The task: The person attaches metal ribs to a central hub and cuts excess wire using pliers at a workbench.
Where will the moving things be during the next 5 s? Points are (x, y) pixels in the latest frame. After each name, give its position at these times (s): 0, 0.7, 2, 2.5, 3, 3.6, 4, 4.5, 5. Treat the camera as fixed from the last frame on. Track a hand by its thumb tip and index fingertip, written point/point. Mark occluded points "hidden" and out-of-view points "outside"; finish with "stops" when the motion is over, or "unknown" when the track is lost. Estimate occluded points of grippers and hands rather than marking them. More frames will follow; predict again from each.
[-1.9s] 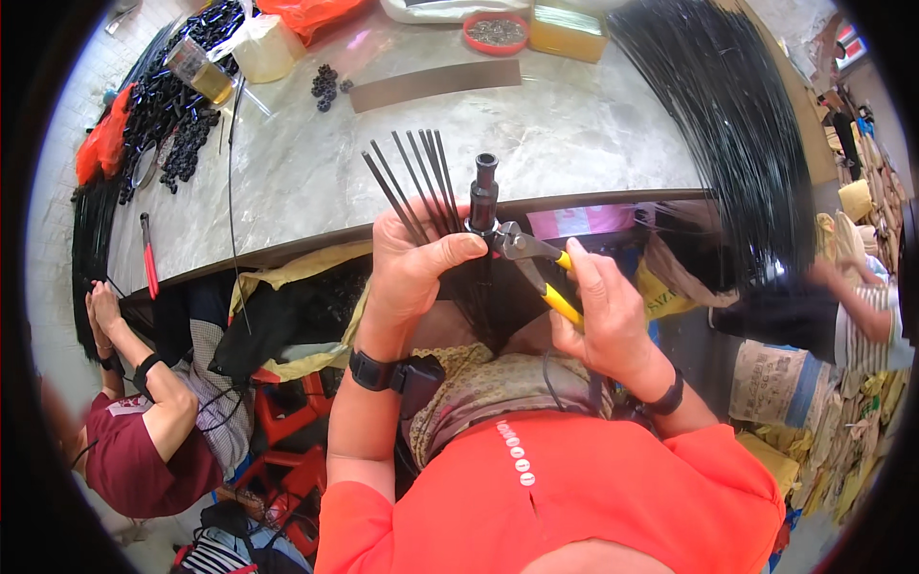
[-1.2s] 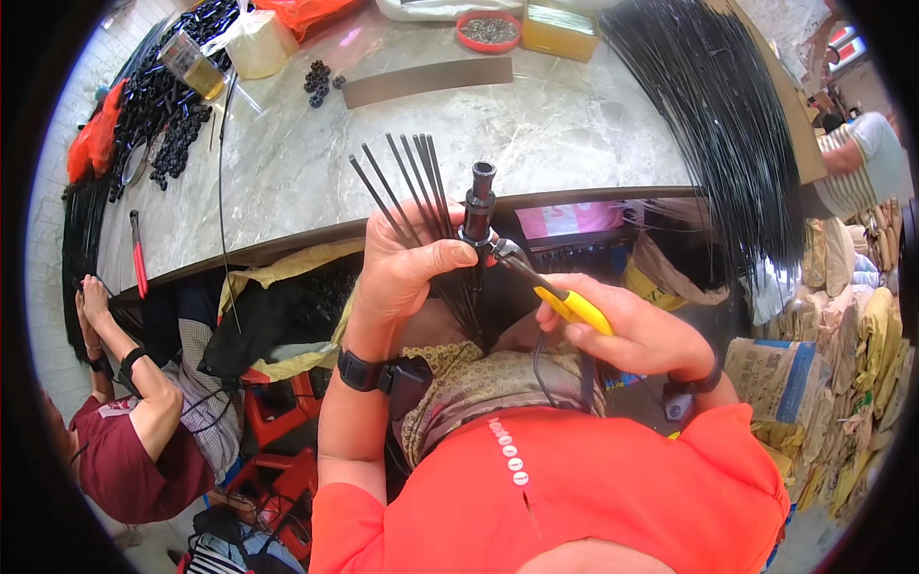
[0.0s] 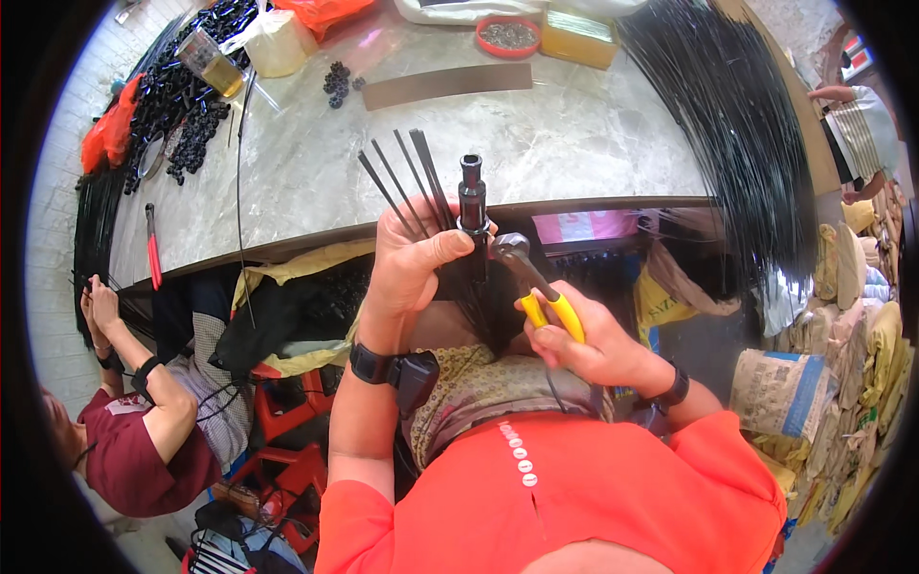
yellow-handled pliers: (534, 287) (532, 278) (528, 276) (547, 236) (576, 120) (586, 132) stops
black umbrella rib assembly: (454, 244) (456, 268) (460, 269) (437, 253) (417, 260) (407, 258) (405, 264) (413, 278) (405, 291)
left hand: (470, 241)/(468, 207) (474, 263)/(462, 225) (481, 266)/(465, 231) (461, 269)/(449, 242) (438, 266)/(427, 241) (438, 268)/(420, 241) (438, 274)/(419, 248) (417, 281)/(404, 247) (415, 286)/(402, 252)
right hand: (536, 331)/(525, 309) (547, 311)/(542, 251) (549, 295)/(544, 258) (540, 273)/(561, 232) (581, 144)/(603, 122) (517, 39)/(521, 41) (511, 29)/(516, 28) (502, 36)/(502, 35) (502, 21)/(507, 21)

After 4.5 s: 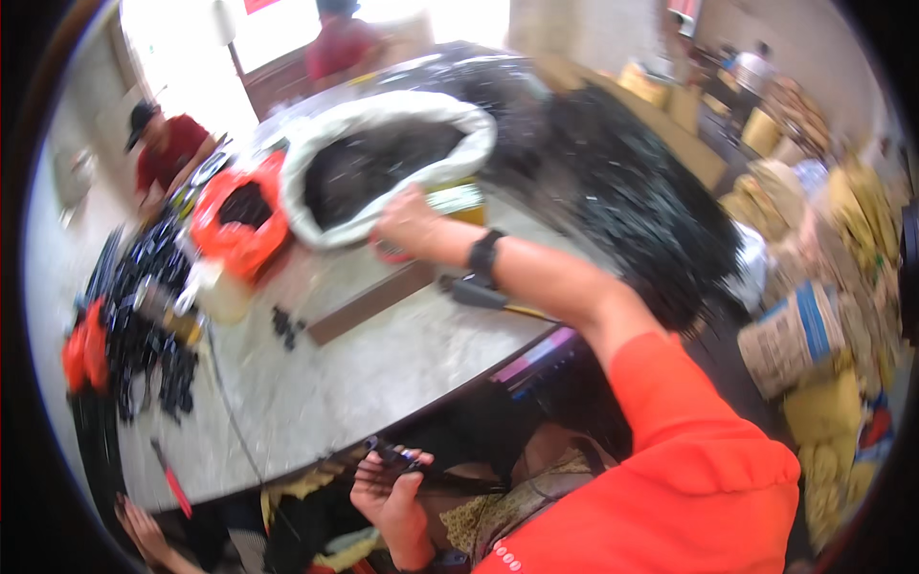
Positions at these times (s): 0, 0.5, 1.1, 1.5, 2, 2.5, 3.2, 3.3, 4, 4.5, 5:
tiny metal sleeve: hidden hidden hidden (437, 363) (448, 422) (426, 462) (423, 462) (423, 462) (424, 463) hidden hidden
right hand: (395, 233)/(395, 232) (390, 224)/(393, 221) (392, 255)/(394, 267) (448, 358)/(438, 374) (455, 417)/(445, 417) (438, 463)/(435, 455) (435, 465)/(430, 455) (435, 465)/(430, 455) (432, 464)/(431, 454) (438, 450)/(423, 423) (490, 303)/(496, 306)

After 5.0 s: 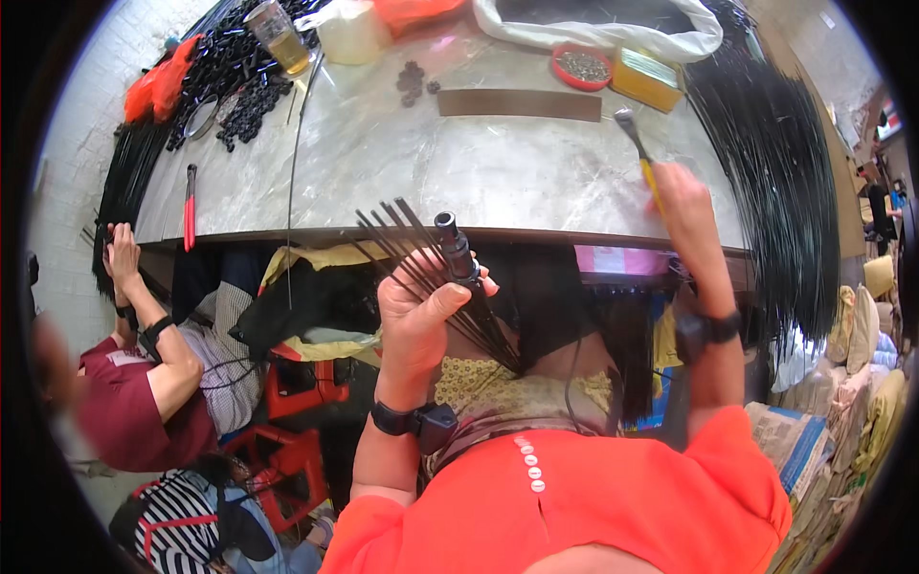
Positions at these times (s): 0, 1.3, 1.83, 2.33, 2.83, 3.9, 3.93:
yellow-handled pliers: (645, 159) (564, 313) (563, 302) (585, 298) (564, 304) (560, 299) (559, 299)
black umbrella rib assembly: (451, 287) (464, 286) (466, 279) (469, 281) (457, 279) (468, 280) (470, 279)
left hand: (466, 287)/(465, 261) (492, 288)/(480, 264) (490, 276)/(481, 255) (491, 280)/(482, 259) (472, 272)/(469, 251) (475, 265)/(467, 257) (475, 262)/(468, 255)
right hand: (648, 176)/(646, 185) (578, 339)/(573, 341) (572, 330)/(570, 329) (588, 324)/(602, 325) (559, 327)/(574, 333) (552, 322)/(560, 325) (550, 322)/(557, 325)

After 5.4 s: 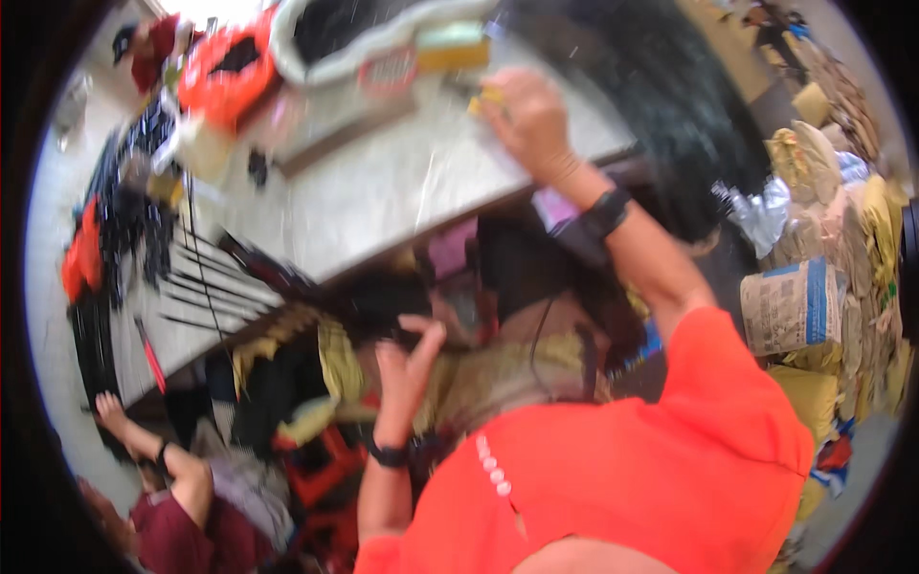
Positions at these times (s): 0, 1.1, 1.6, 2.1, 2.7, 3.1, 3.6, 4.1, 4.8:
black umbrella rib assembly: (323, 298) (402, 348) (604, 255) (703, 289) (501, 276) (453, 296) (413, 301) (367, 314) (378, 358)
left hand: (436, 330)/(432, 334) (380, 333)/(386, 326) (517, 338)/(504, 315) (523, 368)/(523, 335) (497, 314)/(482, 288) (511, 370)/(505, 361) (322, 267)/(295, 233) (302, 250)/(285, 227) (316, 315)/(321, 294)
right hand: (484, 106)/(489, 87) (487, 376)/(451, 295) (728, 195)/(651, 237) (766, 282)/(638, 322) (438, 308)/(430, 338) (402, 327)/(416, 360) (370, 328)/(393, 347) (353, 271)/(347, 254) (374, 321)/(366, 291)

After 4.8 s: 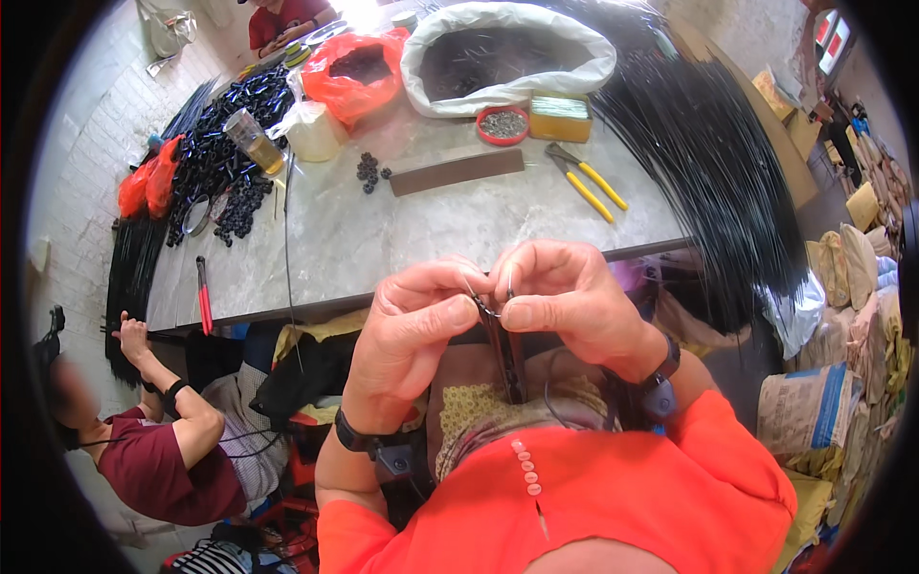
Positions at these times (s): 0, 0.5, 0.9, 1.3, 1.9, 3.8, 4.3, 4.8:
black umbrella rib assembly: (501, 344) (511, 359) (492, 342) (497, 318) (517, 304) (466, 246) (460, 250) (450, 267)
small black plastic hub cap: (385, 174) (385, 174) (385, 174) (385, 174) (385, 174) (385, 174) (384, 177) (406, 167)
left hand: (466, 300)/(474, 287) (482, 322)/(448, 269) (483, 327)/(435, 256) (491, 303)/(452, 241) (497, 294)/(483, 256) (462, 235)/(454, 213) (461, 247)/(452, 219) (449, 248)/(434, 215)
right hand: (506, 318)/(504, 295) (512, 304)/(515, 285) (500, 271)/(491, 279) (503, 237)/(496, 253) (514, 227)/(516, 249) (475, 139)/(479, 146) (388, 176)/(391, 168) (406, 157)/(406, 171)

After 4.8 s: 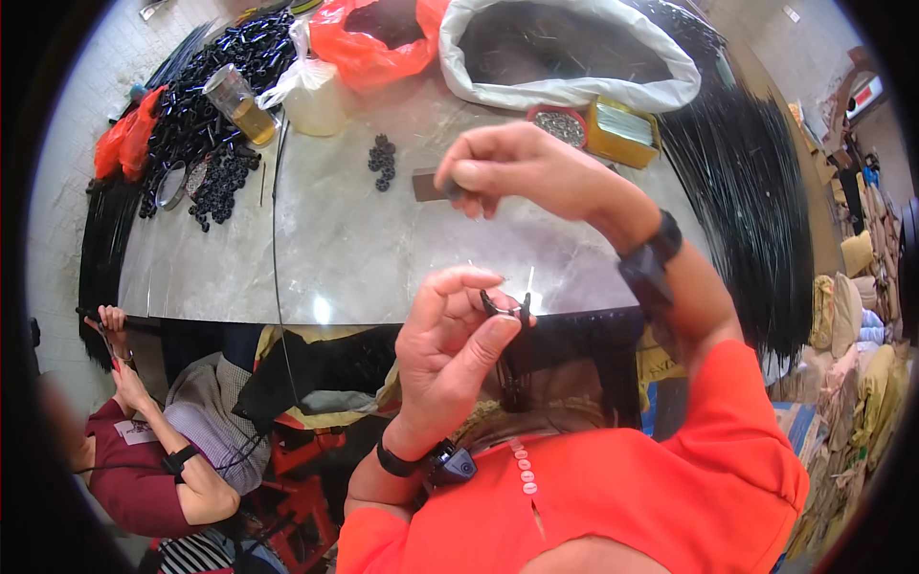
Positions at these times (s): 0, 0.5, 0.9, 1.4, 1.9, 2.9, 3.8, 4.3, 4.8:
black umbrella rib assembly: (511, 352) (542, 366) (545, 370) (535, 369) (535, 372) (528, 379) (540, 397) (555, 383) (568, 381)
small black plastic hub cap: (452, 188) (540, 279) (550, 288) (536, 295) (542, 310) (496, 315) (498, 354) (546, 320) (600, 323)
left hand: (511, 325)/(493, 274) (538, 319)/(497, 258) (544, 320)/(506, 262) (533, 312)/(496, 257) (531, 317)/(499, 267) (497, 335)/(489, 302) (495, 373)/(491, 332) (534, 346)/(527, 281) (567, 341)/(549, 254)
right hand: (454, 174)/(446, 187) (550, 255)/(522, 257) (561, 254)/(524, 262) (545, 265)/(522, 269) (548, 284)/(531, 286) (521, 335)/(517, 321) (521, 347)/(508, 334) (570, 344)/(566, 296) (595, 335)/(597, 303)

